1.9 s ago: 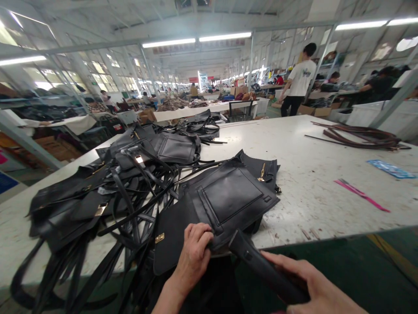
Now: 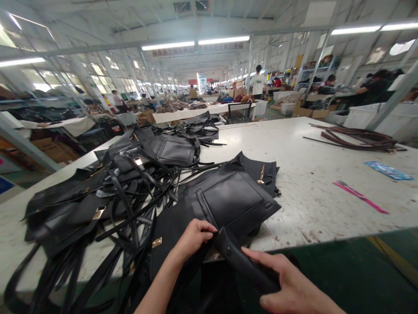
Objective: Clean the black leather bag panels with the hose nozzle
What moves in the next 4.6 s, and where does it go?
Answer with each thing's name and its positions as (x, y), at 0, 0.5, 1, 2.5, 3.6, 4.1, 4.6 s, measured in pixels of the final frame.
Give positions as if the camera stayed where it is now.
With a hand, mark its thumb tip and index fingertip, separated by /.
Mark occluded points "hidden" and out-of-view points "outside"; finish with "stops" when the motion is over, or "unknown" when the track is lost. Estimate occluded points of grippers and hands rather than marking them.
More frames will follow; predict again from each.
black hose nozzle: (247, 263) (249, 232) (245, 254) (228, 272) (237, 265) (241, 251) (226, 255)
left hand: (211, 237)/(219, 235) (211, 230)/(215, 229) (211, 236)/(216, 236) (198, 255)/(207, 256) (214, 260)/(215, 260) (207, 242)/(209, 239) (207, 239)/(212, 237)
right hand: (266, 299)/(239, 246) (257, 256)/(245, 217) (264, 291)/(241, 236) outside/(230, 257) (257, 305)/(232, 251) (253, 285)/(237, 236) (243, 295)/(225, 241)

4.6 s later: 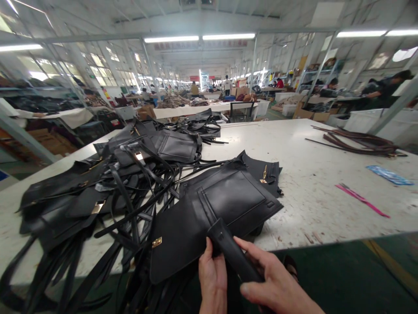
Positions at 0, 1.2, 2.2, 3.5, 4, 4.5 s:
black hose nozzle: (234, 254) (310, 233) (286, 203) (295, 208) (320, 227) (345, 230)
black leather bag panel with straps: (217, 209) (217, 197) (212, 200) (217, 207) (200, 189) (185, 172)
left hand: (211, 236)/(217, 235) (261, 200)/(261, 196) (255, 208)/(257, 196) (252, 232)/(258, 231) unknown
right hand: (252, 296)/(233, 240) (336, 274)/(306, 225) (296, 222)/(281, 191) (304, 229)/(296, 198) (330, 248)/(320, 217) (357, 254)/(346, 224)

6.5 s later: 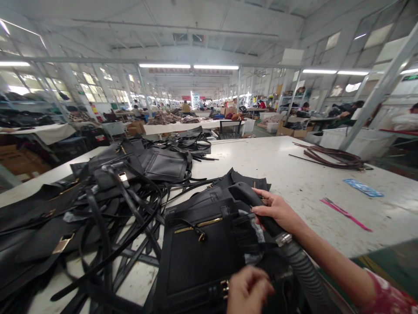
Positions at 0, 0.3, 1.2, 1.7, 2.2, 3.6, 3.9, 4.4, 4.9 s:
black hose nozzle: (256, 204) (254, 207) (262, 195) (348, 255) (327, 287) (322, 278) (340, 262) (335, 276) (311, 255)
black leather bag panel with straps: (206, 253) (209, 247) (212, 248) (215, 241) (212, 240) (218, 231) (220, 230) (223, 228) (222, 227)
left hand: (262, 270)/(265, 276) (225, 203)/(229, 199) (224, 200)/(227, 199) (280, 245)/(288, 248) (281, 251)/(290, 259) (288, 242)/(290, 244) (286, 235)/(288, 238) (287, 230)/(290, 236) (288, 228)/(290, 233)
right hand: (252, 210)/(249, 191) (259, 217)/(250, 200) (263, 199)/(255, 185) (369, 295)/(343, 246) outside/(331, 280) outside/(319, 264) (381, 313)/(339, 253) outside/(331, 267) (338, 299)/(311, 245)

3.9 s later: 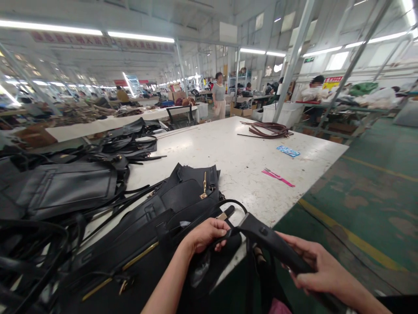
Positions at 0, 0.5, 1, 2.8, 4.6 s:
black hose nozzle: (273, 243) (269, 265) (248, 253) outside (127, 264)
black leather bag panel with straps: (144, 275) (146, 271) (144, 270) outside (154, 272)
left hand: (229, 235)/(231, 237) (228, 230)/(233, 233) (229, 227)/(233, 229) outside (57, 313)/(69, 298)
right hand: (303, 283)/(272, 234) outside/(266, 257) (271, 297)/(248, 241) outside (113, 295)/(129, 247)

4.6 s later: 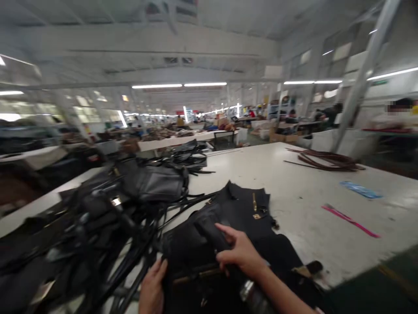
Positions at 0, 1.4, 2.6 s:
black hose nozzle: (219, 240) outside outside
black leather bag panel with straps: (216, 266) (210, 290) (214, 309)
left hand: (166, 261)/(167, 256) outside outside
right hand: (217, 255)/(216, 229) outside/(213, 309) outside

